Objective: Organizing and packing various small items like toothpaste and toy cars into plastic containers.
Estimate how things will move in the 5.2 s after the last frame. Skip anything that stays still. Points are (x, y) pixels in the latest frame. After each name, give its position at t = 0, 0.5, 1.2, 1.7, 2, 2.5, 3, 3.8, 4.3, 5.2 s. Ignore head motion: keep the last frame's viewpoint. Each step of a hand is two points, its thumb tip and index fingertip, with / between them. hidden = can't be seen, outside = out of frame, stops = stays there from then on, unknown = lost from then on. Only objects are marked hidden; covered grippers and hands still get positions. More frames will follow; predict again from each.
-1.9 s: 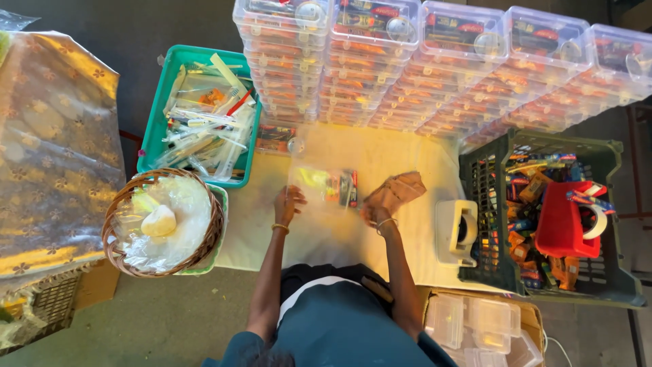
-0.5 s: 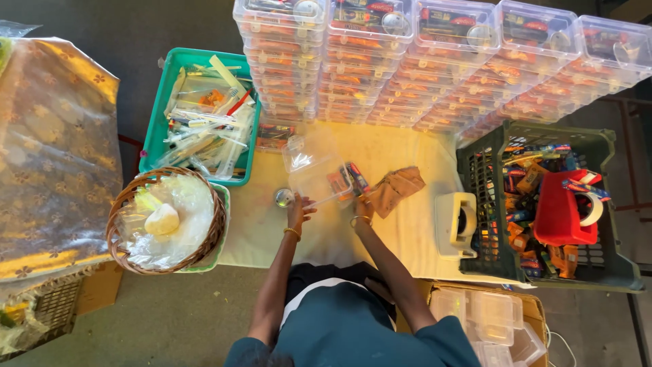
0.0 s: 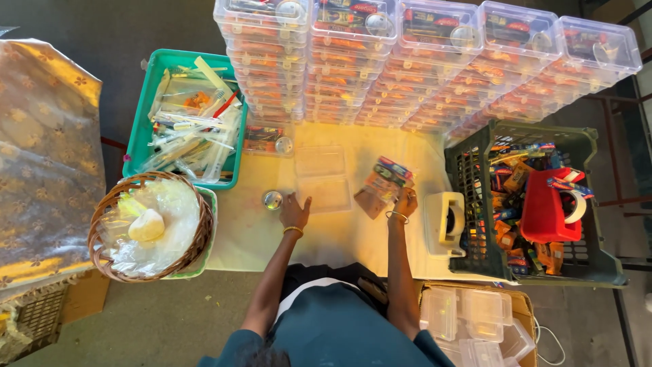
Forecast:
bunch of small toiletry packets: (388, 180) (326, 198) (322, 197) (317, 200) (316, 198) (323, 199) (323, 198) (315, 198) stops
small round silver tin: (272, 200) (272, 200) (272, 200) (272, 200) (272, 200) (272, 200) (272, 200) (272, 198) (341, 202) hidden
left hand: (310, 197)/(297, 197) (298, 194)/(296, 183) (317, 211)/(320, 189) (314, 208)/(319, 189) (314, 207)/(317, 189) (315, 206)/(316, 190) (311, 199)/(316, 185) (283, 201)/(277, 188) (346, 219)/(345, 195) (339, 213)/(345, 193)
right hand: (404, 187)/(402, 190) (348, 193)/(346, 196) (336, 201)/(343, 191) (333, 200)/(324, 187) (332, 201)/(325, 187) (336, 211)/(326, 188) (342, 211)/(334, 185) (338, 204)/(338, 186) (360, 196)/(367, 193) (363, 168)/(351, 167)

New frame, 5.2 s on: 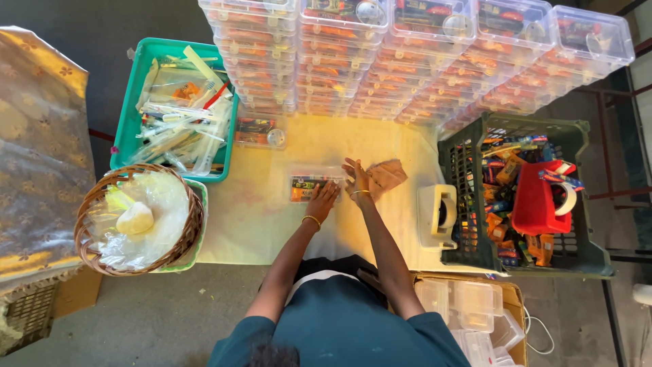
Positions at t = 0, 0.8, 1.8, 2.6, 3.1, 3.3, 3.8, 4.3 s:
clear plastic hinged box: (316, 185) (315, 178) (299, 148) (267, 124) (252, 108) stops
bunch of small toiletry packets: (307, 189) (310, 178) (294, 145) (260, 123) (248, 105) stops
small round silver tin: hidden (332, 184) (318, 160) (285, 130) (269, 117) stops
left hand: (334, 204)/(340, 185) (296, 192)/(285, 185) (279, 197)/(282, 196) (289, 209)/(294, 208) (287, 198)/(283, 191) (301, 198)/(287, 182) stops
right hand: (358, 159)/(346, 158) (340, 189)/(344, 189) (337, 165)/(340, 161) (304, 145)/(309, 131) (348, 218)/(345, 203) (399, 188)/(401, 183) (466, 191)/(466, 180) (454, 197)/(456, 198)

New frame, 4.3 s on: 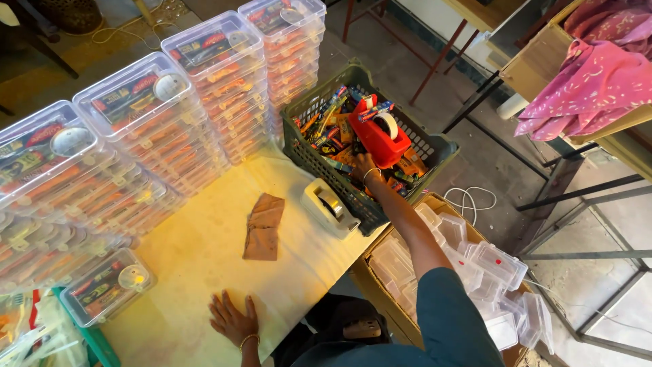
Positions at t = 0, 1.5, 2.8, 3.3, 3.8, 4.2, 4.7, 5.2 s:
red tape dispenser: (380, 131) (380, 131) (380, 131) (380, 131) (369, 128) (349, 151) (358, 153) (358, 153)
orange sachet: hidden hidden (270, 265) (234, 274) stops
small round silver tin: hidden hidden hidden hidden hidden (370, 126) (373, 128) (389, 117)
right hand: (357, 172)/(359, 171) (350, 174)/(360, 158) (263, 251)/(261, 238) (278, 200)/(288, 181) (367, 152)/(391, 130) (356, 152)/(369, 148) (365, 137)/(366, 120) (380, 135)/(382, 119)

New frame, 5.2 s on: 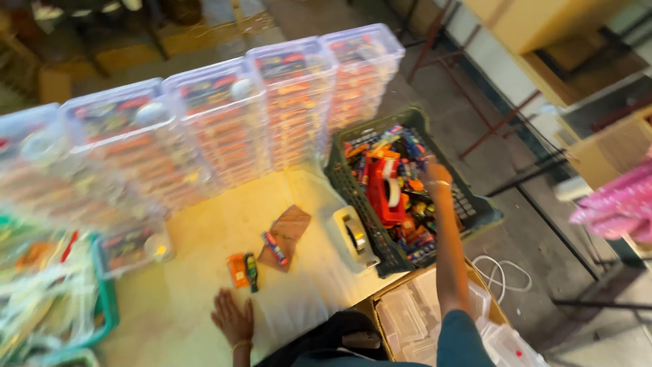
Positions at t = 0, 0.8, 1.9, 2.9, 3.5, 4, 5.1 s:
brown cloth: (286, 234) (286, 234) (256, 266) (207, 303) (290, 259) (232, 280) (200, 297)
orange sachet: (238, 270) (238, 270) (238, 270) (238, 270) (244, 275) (244, 283) hidden
small round silver tin: (430, 163) (271, 235) hidden (270, 240) stops
left hand: (249, 296)/(225, 287) (260, 287)/(244, 281) (262, 267)/(271, 257) (230, 279)/(236, 270) (267, 277)/(249, 269) (255, 270)/(256, 267) (208, 283)/(226, 271)
right hand: (416, 177)/(423, 163) (285, 227)/(286, 222) (289, 236)/(285, 230) (238, 274)/(244, 258) (306, 244)/(311, 244) (255, 269)/(258, 253) (229, 289)/(231, 273)

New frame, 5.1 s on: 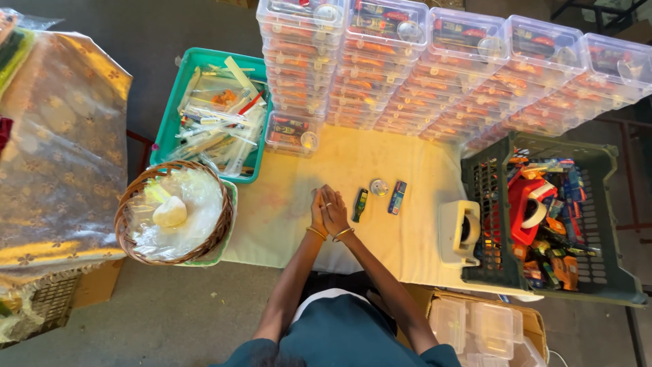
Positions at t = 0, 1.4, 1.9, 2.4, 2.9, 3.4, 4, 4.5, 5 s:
brown cloth: (326, 194) (334, 187) (334, 188) (336, 191) (335, 188) (330, 197) (347, 182) (333, 185) (341, 183)
left hand: (316, 189)/(333, 189) (311, 185)/(333, 186) (315, 186)/(331, 192) (315, 185)/(342, 189) (311, 189)/(340, 185) (307, 190)/(341, 188) (317, 185)/(345, 188) (307, 181)/(335, 180) (319, 180)/(347, 187)
right hand: (325, 205)/(330, 194) (330, 201)/(329, 187) (334, 199)/(338, 186) (335, 198)/(335, 186) (334, 196)/(338, 188) (332, 200)/(335, 186) (339, 188)/(348, 178) (327, 199)/(328, 185) (338, 186)/(342, 179)

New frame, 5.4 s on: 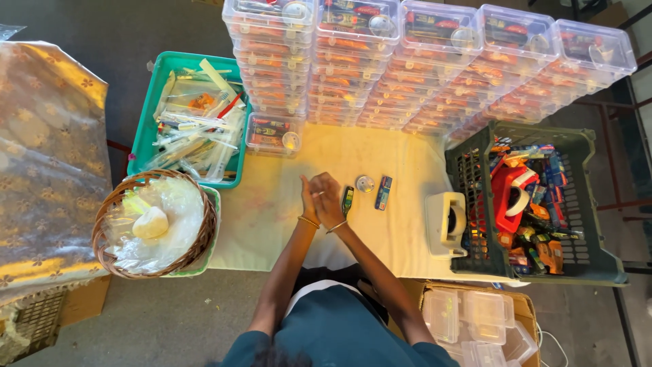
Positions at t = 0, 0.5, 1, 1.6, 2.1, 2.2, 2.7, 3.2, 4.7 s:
brown cloth: (324, 182) (334, 176) (342, 177) (323, 177) (319, 179) (327, 174) (315, 179) (330, 174) (323, 176)
orange sachet: (323, 197) (325, 190) (327, 183) hidden hidden hidden hidden hidden hidden
left hand: (303, 177)/(327, 173) (320, 176)/(336, 184) (327, 188)/(318, 180) (303, 174)/(329, 171) (293, 176)/(321, 173) (306, 176)/(332, 176) (290, 175)/(314, 170) (326, 176)/(333, 176) (297, 170)/(327, 170)
right hand: (316, 193)/(315, 185) (326, 188)/(330, 174) (339, 181)/(337, 174) (317, 191)/(318, 173) (311, 192)/(308, 180) (319, 184)/(322, 174) (308, 195)/(301, 185) (328, 182)/(328, 177) (313, 194)/(312, 180)

